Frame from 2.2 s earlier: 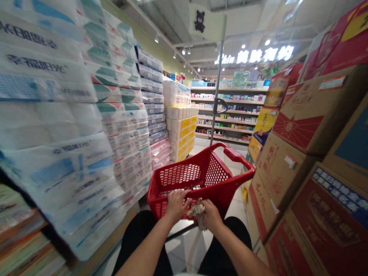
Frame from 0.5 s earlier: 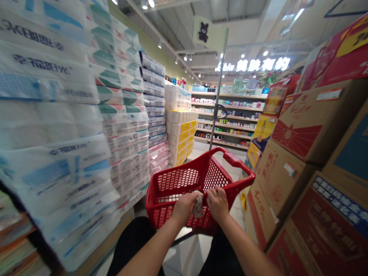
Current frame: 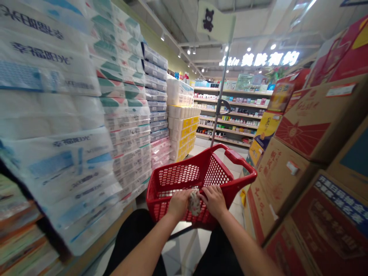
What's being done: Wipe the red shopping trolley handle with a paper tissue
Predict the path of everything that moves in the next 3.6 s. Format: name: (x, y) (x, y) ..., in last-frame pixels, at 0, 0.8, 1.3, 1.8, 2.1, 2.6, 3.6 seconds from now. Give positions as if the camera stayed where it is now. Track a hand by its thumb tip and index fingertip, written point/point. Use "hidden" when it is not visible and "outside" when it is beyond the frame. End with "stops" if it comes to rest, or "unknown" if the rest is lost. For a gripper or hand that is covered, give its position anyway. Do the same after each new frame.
crumpled patterned tissue: (194, 202) (190, 203) (189, 203) (181, 203) (184, 206) (185, 202) (185, 200)
left hand: (188, 197)/(192, 192) (181, 199)/(184, 197) (179, 199)/(183, 198) (171, 200)/(174, 196) (178, 203)/(180, 193) (180, 199)/(182, 193) (183, 188)/(182, 191)
right hand: (201, 194)/(202, 191) (202, 193)/(203, 194) (202, 193)/(203, 194) (202, 194)/(204, 194) (202, 194)/(204, 193) (201, 192)/(203, 192) (196, 188)/(198, 189)

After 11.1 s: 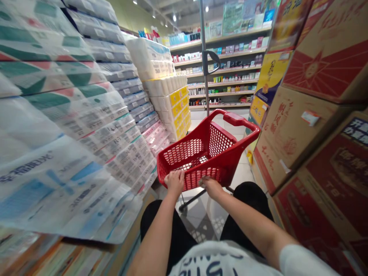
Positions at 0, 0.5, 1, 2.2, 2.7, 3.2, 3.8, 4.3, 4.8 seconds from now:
red shopping trolley: (204, 153) (201, 157) (196, 164) (195, 162) (195, 162) (195, 161) stops
crumpled patterned tissue: (203, 182) (200, 184) (197, 186) (196, 181) (200, 180) (196, 181) (203, 176) (204, 177) (210, 170)
left hand: (183, 173)/(184, 175) (171, 174)/(173, 177) (191, 175)/(192, 179) (190, 173)/(191, 176) (186, 175)/(188, 172) (183, 176)/(183, 177) (188, 174)/(188, 177) stops

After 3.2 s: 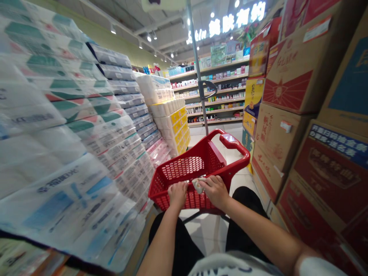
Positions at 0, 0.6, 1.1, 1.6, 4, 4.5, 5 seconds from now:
crumpled patterned tissue: (198, 185) (204, 180) (205, 182) (209, 175) (208, 188) (207, 185) hidden
right hand: (203, 185)/(199, 181) (207, 182)/(205, 180) (209, 180)/(207, 179) (213, 176)/(209, 173) (210, 189)/(204, 188) (211, 187)/(205, 187) unknown

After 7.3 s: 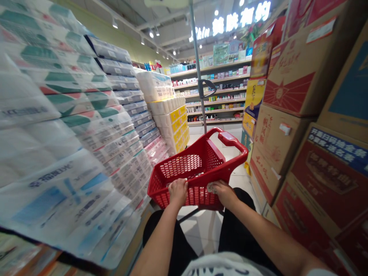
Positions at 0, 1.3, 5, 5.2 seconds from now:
red shopping trolley: (195, 167) (192, 160) stops
crumpled patterned tissue: (211, 187) (205, 159) hidden hidden
left hand: (186, 182)/(186, 182) (193, 167)/(199, 170) unknown
right hand: (214, 186)/(209, 185) (210, 161)/(204, 160) (196, 153)/(200, 158) (196, 152)/(200, 158)

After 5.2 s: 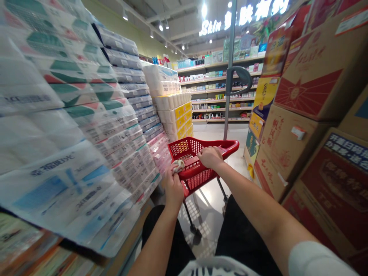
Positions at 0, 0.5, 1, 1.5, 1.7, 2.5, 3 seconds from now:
red shopping trolley: (196, 159) (196, 159) (195, 158) (196, 160) (198, 161) (203, 158) (202, 159)

